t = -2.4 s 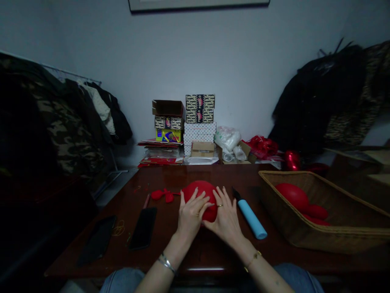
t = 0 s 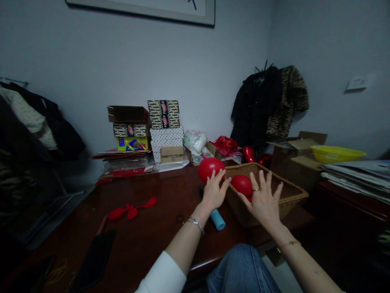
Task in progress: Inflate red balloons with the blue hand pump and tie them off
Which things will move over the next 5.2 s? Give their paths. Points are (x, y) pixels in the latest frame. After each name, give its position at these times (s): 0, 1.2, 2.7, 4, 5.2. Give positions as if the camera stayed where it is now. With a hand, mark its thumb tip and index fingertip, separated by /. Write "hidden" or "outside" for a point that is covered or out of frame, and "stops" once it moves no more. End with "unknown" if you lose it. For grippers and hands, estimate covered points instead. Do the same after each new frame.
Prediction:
red balloon: (211, 170) (177, 176) stops
blue hand pump: (216, 217) (216, 217) (206, 208) (169, 227) (170, 232)
red balloon: (151, 202) (151, 202) (150, 202) (143, 208) (143, 206)
left hand: (230, 180)/(229, 170) (147, 212)/(142, 201) (141, 206)/(146, 207) (141, 209)/(141, 207) (141, 204)/(150, 205)
right hand: (238, 192)/(253, 174) (176, 214)/(178, 198) (205, 210)/(205, 198) (173, 234)/(167, 213) (167, 237)/(166, 214)

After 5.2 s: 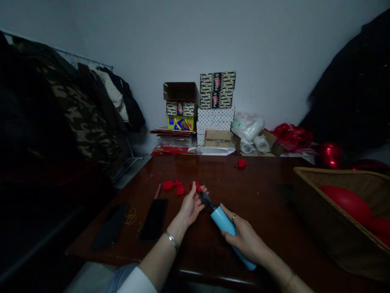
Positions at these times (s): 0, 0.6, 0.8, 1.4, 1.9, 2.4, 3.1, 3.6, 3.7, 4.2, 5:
blue hand pump: (227, 226) (212, 220) (212, 218) (225, 239) (212, 226) (208, 225) (216, 232) (203, 219) (205, 224) (227, 248) (207, 223)
red balloon: (198, 187) (180, 187) (180, 187) (169, 181) (177, 181) (177, 182) (172, 179) (176, 182) (173, 182) (171, 181) (175, 182)
left hand: (196, 185)/(204, 188) (185, 183)/(190, 187) (186, 182)/(191, 188) (176, 181)/(180, 186) (188, 185)/(190, 189) (187, 186)/(188, 191) (183, 182)/(184, 188) (185, 185)/(187, 191) (184, 184)/(186, 190) (178, 183)/(181, 187) (184, 184)/(187, 190)
right hand: (226, 233)/(222, 204) (218, 239)/(217, 215) (215, 233)/(215, 215) (240, 259)/(234, 230) (226, 242)/(219, 216) (221, 241)/(215, 217) (229, 251)/(223, 223) (216, 235)/(212, 210) (217, 240)/(213, 214) (240, 270)/(235, 238) (216, 238)/(215, 213)

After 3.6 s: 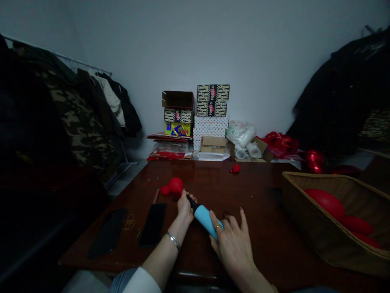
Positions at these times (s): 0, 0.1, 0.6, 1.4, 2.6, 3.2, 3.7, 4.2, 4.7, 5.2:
blue hand pump: (205, 219) (207, 223) (226, 243) (209, 222) (209, 222) (226, 241) (215, 226) (218, 232) (227, 236) (213, 219)
left hand: (186, 188)/(187, 194) (184, 188)/(186, 194) (178, 187)/(181, 191) (184, 188)/(187, 193) (189, 190)/(192, 197) (181, 186)/(184, 192) (192, 191)/(196, 198) (188, 189)/(190, 195) (185, 187)/(188, 192) (192, 190)/(194, 195)
right hand: (216, 235)/(211, 212) (217, 239)/(213, 215) (238, 264)/(233, 235) (216, 237)/(215, 214) (216, 236)/(215, 214) (238, 262)/(233, 233) (224, 241)/(221, 219) (227, 251)/(225, 226) (237, 253)/(233, 228) (220, 234)/(219, 212)

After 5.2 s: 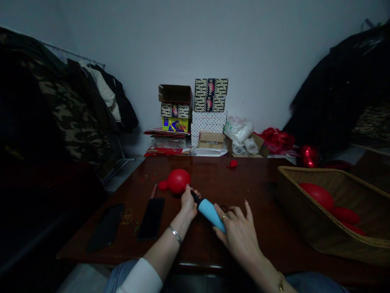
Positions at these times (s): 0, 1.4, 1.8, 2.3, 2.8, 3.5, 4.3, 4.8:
blue hand pump: (210, 212) (211, 216) (225, 231) (219, 224) (207, 215) (220, 229) (213, 220) (224, 226)
red balloon: (179, 181) (177, 181) (167, 178) (177, 179) (171, 180) (177, 178) (174, 177) (173, 177)
left hand: (189, 185)/(192, 190) (189, 183)/(192, 189) (180, 178)/(182, 184) (185, 182)/(188, 188) (184, 181)/(186, 187) (188, 182)/(191, 188) (186, 179)/(188, 186) (183, 178)/(186, 183)
right hand: (217, 226)/(216, 205) (218, 228)/(218, 208) (236, 251)/(232, 223) (228, 240)/(226, 217) (215, 229)/(214, 208) (227, 247)/(226, 222) (220, 235)/(219, 213) (233, 244)/(231, 219)

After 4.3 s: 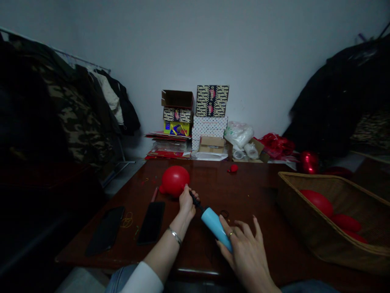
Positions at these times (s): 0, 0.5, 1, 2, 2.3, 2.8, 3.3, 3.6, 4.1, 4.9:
blue hand pump: (214, 225) (225, 230) (212, 216) (219, 226) (211, 219) (226, 234) (222, 229) (213, 219) (220, 231) (216, 223)
right hand: (221, 240)/(220, 217) (235, 249)/(232, 224) (220, 230)/(218, 210) (227, 242)/(225, 220) (220, 232)/(218, 212) (235, 254)/(233, 227) (230, 246)/(229, 222) (220, 233)/(218, 212) (229, 249)/(228, 224) (224, 237)/(223, 215)

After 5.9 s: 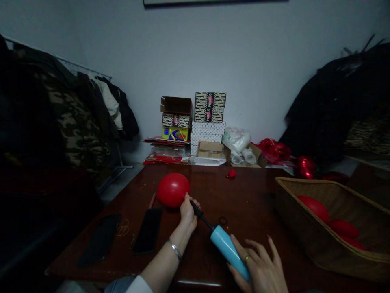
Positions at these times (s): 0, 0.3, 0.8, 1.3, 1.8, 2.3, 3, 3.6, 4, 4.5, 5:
blue hand pump: (224, 244) (217, 233) (213, 231) (231, 247) (217, 232) (210, 231) (226, 248) (213, 232) (225, 245) (221, 239) (212, 229)
right hand: (233, 265)/(232, 236) (225, 249)/(224, 226) (221, 249)/(221, 224) (242, 272)/(240, 241) (224, 248)/(223, 224) (218, 247)/(219, 225) (236, 269)/(234, 239) (219, 247)/(220, 225) (235, 267)/(233, 238) (230, 258)/(228, 231) (218, 245)/(218, 222)

